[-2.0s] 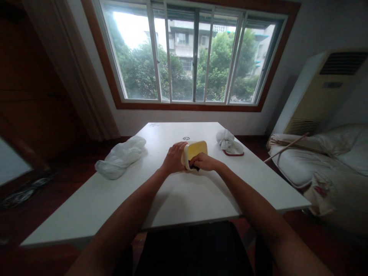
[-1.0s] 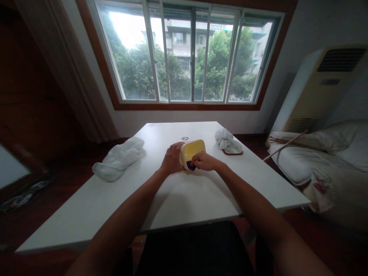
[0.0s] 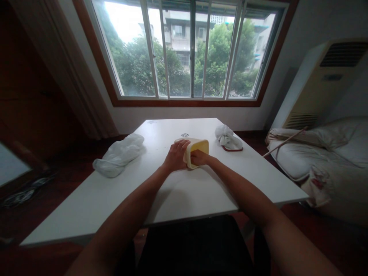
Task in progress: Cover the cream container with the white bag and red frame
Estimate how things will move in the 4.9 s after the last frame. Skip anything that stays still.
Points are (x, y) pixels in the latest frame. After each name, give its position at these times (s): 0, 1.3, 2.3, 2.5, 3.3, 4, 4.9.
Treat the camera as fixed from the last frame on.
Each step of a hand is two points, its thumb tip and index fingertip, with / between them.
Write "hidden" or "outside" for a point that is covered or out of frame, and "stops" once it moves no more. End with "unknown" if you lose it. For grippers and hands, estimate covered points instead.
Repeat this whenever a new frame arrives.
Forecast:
purple cloth: hidden (191, 155) (196, 152) (196, 143) (193, 160) (191, 156) (191, 163)
right hand: (191, 159)/(187, 162) (192, 154)/(184, 148) (198, 160)/(196, 154) (197, 155)/(194, 147) (195, 161)/(193, 165) (192, 161)/(191, 160) (194, 162)/(184, 162)

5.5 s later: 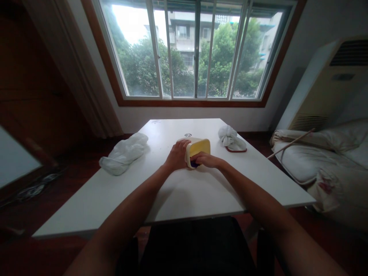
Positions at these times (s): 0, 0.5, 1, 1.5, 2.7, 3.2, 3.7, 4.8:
purple cloth: (194, 163) (196, 157) (199, 142) (197, 155) (194, 159) (199, 140) (196, 155) (199, 144)
right hand: (197, 163)/(189, 166) (197, 165)/(199, 164) (198, 153)/(197, 145) (200, 161)/(200, 164) (198, 161)/(196, 165) (198, 153)/(198, 145) (197, 159)/(190, 158) (203, 148)/(201, 140)

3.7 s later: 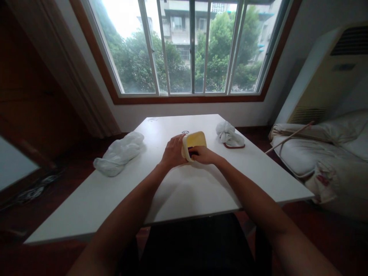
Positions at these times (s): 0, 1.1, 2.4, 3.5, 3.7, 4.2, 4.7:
purple cloth: (192, 153) (195, 141) (193, 145) (191, 146) (194, 148) (195, 150) (195, 154)
right hand: (193, 157)/(187, 156) (199, 145)/(197, 137) (197, 150)/(195, 146) (198, 149)/(195, 145) (195, 146)/(192, 143) (191, 149)/(190, 146) (189, 152)/(187, 151)

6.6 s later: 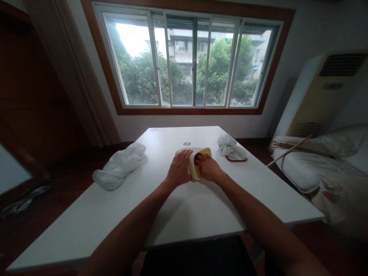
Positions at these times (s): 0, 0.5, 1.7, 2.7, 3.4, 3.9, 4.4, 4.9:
purple cloth: (198, 159) (197, 161) (197, 170) (196, 169) (197, 169) (199, 169) (198, 166) (198, 175)
right hand: (197, 168)/(195, 162) (202, 169)/(201, 169) (196, 173)/(196, 176) (194, 167)/(191, 159) (192, 162)/(192, 165) (190, 161)/(189, 163) (194, 161)/(194, 164) (198, 174)/(193, 177)

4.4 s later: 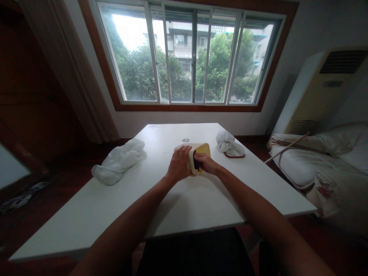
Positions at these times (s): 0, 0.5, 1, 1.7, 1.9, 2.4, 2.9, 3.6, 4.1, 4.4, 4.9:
cream plastic container: (195, 157) (197, 159) (198, 156) (195, 156) (194, 156) (192, 156) (191, 153) (192, 154) (191, 148) stops
purple cloth: (196, 162) (196, 171) (195, 167) (226, 149) (231, 151) (213, 152) stops
left hand: (194, 166)/(192, 148) (191, 166)/(192, 148) (192, 165)/(186, 144) (190, 166)/(181, 142) (190, 166)/(181, 142) (190, 166)/(180, 141) (193, 160)/(178, 140) (188, 152)/(181, 144) (185, 155)/(180, 152) (187, 156)/(185, 152) (156, 157)/(147, 155)
right hand: (193, 157)/(192, 160) (197, 170)/(192, 173) (198, 168)/(193, 169) (229, 146)/(224, 145) (234, 145)/(231, 148) (216, 155)/(212, 148) (196, 162)/(197, 151) (194, 159)/(196, 149) (197, 156)/(201, 152) (198, 156)/(201, 157) (195, 162)/(194, 157)

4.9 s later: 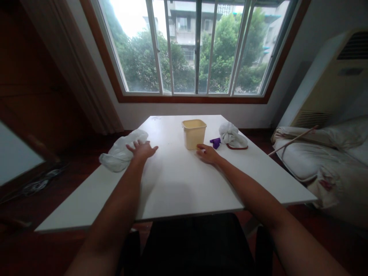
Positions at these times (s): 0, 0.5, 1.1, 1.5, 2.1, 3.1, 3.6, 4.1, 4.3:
loose white plastic bag: (122, 151) (159, 154) (190, 151) (191, 153) (188, 145) (186, 148) (184, 150) (187, 150) (189, 149)
left hand: (159, 147)/(151, 144) (175, 144)/(173, 145) (188, 151)/(187, 152) (181, 140)/(180, 139) (159, 141)/(160, 138) (155, 143)/(154, 140) (159, 137)/(160, 136) (189, 148)/(192, 137) (188, 154)/(187, 137)
right hand: (198, 152)/(197, 147) (195, 153)/(193, 149) (203, 137)/(205, 139) (197, 152)/(197, 150) (220, 142)/(222, 140) (217, 145)/(220, 143) (213, 140)/(212, 140) (197, 148)/(197, 145) (200, 142)/(201, 145)

